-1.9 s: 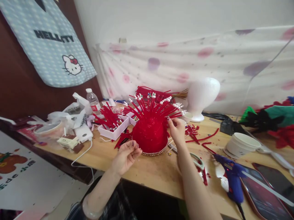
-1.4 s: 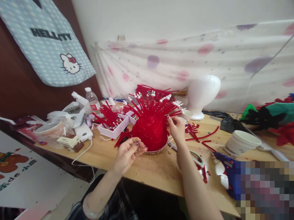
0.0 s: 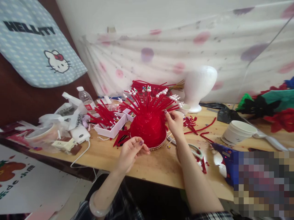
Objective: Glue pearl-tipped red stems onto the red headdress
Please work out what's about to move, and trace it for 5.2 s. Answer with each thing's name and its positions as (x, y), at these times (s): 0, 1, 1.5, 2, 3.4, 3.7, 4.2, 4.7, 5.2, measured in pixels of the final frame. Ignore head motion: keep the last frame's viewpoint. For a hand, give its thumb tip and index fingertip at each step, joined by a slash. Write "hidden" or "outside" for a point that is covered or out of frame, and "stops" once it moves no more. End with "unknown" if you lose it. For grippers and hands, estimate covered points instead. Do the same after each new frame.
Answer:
blue hot glue gun: (231, 159) (231, 159) (231, 159) (231, 159) (232, 157) (224, 150) (177, 121) (177, 121) (179, 119)
bunch of pearl-tipped red stems: (170, 105) (171, 104) (173, 104) (180, 102) (169, 97) stops
left hand: (145, 141)/(142, 142) (121, 132)/(122, 124) (124, 110)/(123, 112) (175, 104)/(183, 100) (175, 99)/(170, 101) stops
right hand: (165, 111)/(164, 116) (164, 111)/(163, 113) (172, 108)/(167, 115) (184, 106)/(176, 110) (223, 156)/(227, 160) (215, 144)/(211, 146) (169, 119)/(167, 120) (169, 120)/(166, 120) (171, 117)/(168, 119)

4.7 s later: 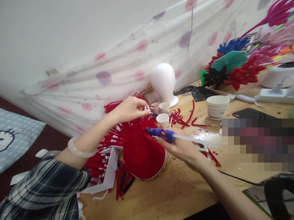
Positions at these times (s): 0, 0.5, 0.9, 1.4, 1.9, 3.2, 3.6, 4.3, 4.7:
blue hot glue gun: (163, 134) (164, 131) (164, 132) (162, 137) (164, 134) (224, 132) (222, 135) stops
left hand: (150, 112)/(147, 115) (151, 113)/(146, 116) (152, 112)/(145, 116) (152, 112)/(147, 115) (151, 112)/(146, 115) (147, 114)/(145, 115) (147, 114)/(145, 115) (145, 114)/(145, 114) (141, 114)/(143, 112)
right hand: (156, 137)/(154, 138) (156, 134)/(155, 135) (155, 134)/(155, 134) (154, 139)/(162, 142) (155, 137)/(160, 136) (215, 130)/(215, 134) (241, 176)/(237, 166) (147, 120)/(150, 120) (148, 119)/(150, 118)

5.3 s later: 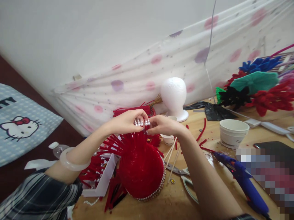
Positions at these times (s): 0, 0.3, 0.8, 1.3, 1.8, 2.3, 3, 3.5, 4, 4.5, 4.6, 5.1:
bunch of pearl-tipped red stems: (142, 125) (144, 126) (144, 126) (145, 127) (144, 126) (141, 130) (141, 126) (143, 131) (144, 130) (143, 127) stops
left hand: (140, 128)/(148, 123) (143, 128)/(148, 124) (142, 129)/(150, 123) (142, 128)/(152, 122) (142, 126)/(151, 122) (145, 144)/(150, 142) (139, 141)/(142, 136) (139, 143)/(143, 138) (138, 145)/(144, 141) (138, 142)/(142, 138) stops

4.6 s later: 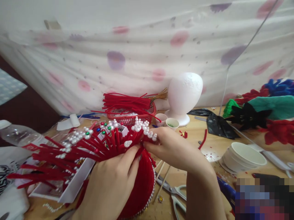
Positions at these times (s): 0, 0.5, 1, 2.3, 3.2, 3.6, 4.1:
bunch of pearl-tipped red stems: (142, 134) (143, 132) (141, 133) (140, 131) (140, 135) (141, 136) (142, 141)
left hand: (132, 154)/(138, 147) (134, 152)/(138, 147) (135, 154)/(139, 147) (130, 148)/(136, 144) outside outside (129, 171)/(135, 157)
right hand: (149, 143)/(152, 147) (148, 143)/(154, 151) (146, 142)/(150, 149) (148, 145)/(154, 149) (148, 145)/(151, 149) (150, 149)/(152, 152) (151, 150)/(156, 152)

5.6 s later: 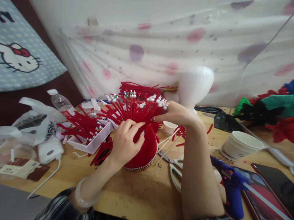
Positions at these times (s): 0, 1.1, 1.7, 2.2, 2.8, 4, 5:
bunch of pearl-tipped red stems: (154, 108) (162, 109) (164, 110) (160, 107) (159, 105) (152, 106) (153, 104)
wooden skewer: (168, 150) (168, 150) (168, 150) (168, 150) (168, 150) (170, 153) (139, 151)
left hand: (141, 130)/(144, 123) (170, 111)/(180, 89) (165, 115)/(170, 109) (156, 112)/(161, 106) (155, 112)/(157, 106) (149, 108)/(156, 106) (154, 108)/(160, 103)
right hand: (156, 119)/(155, 117) (169, 122)/(169, 123) (167, 120)/(167, 122) (163, 114)/(167, 116) (163, 111)/(170, 115) (175, 145)/(174, 152) (142, 138)/(144, 131)

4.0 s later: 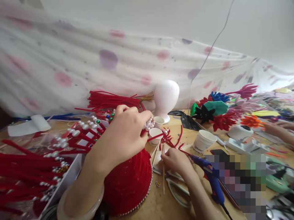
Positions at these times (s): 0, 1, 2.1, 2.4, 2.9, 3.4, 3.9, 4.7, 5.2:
blue hot glue gun: (209, 170) (209, 170) (209, 170) (209, 170) (209, 170) (211, 173) (235, 193) (172, 157) (171, 155)
wooden skewer: (164, 168) (148, 194) (147, 196) (142, 199) (170, 176) (165, 166) (165, 166) hidden hidden
left hand: (144, 130)/(151, 126) (151, 130)/(154, 122) (147, 129)/(157, 118) (148, 130)/(157, 120) (147, 130)/(156, 120) stops
right hand: (166, 157)/(166, 165) (144, 170)/(140, 157) (143, 165)/(140, 150) (141, 165)/(137, 150) (178, 167)/(177, 164) (200, 175)/(206, 183) (211, 188)/(209, 186) (161, 157)/(156, 158) (161, 157)/(155, 151)

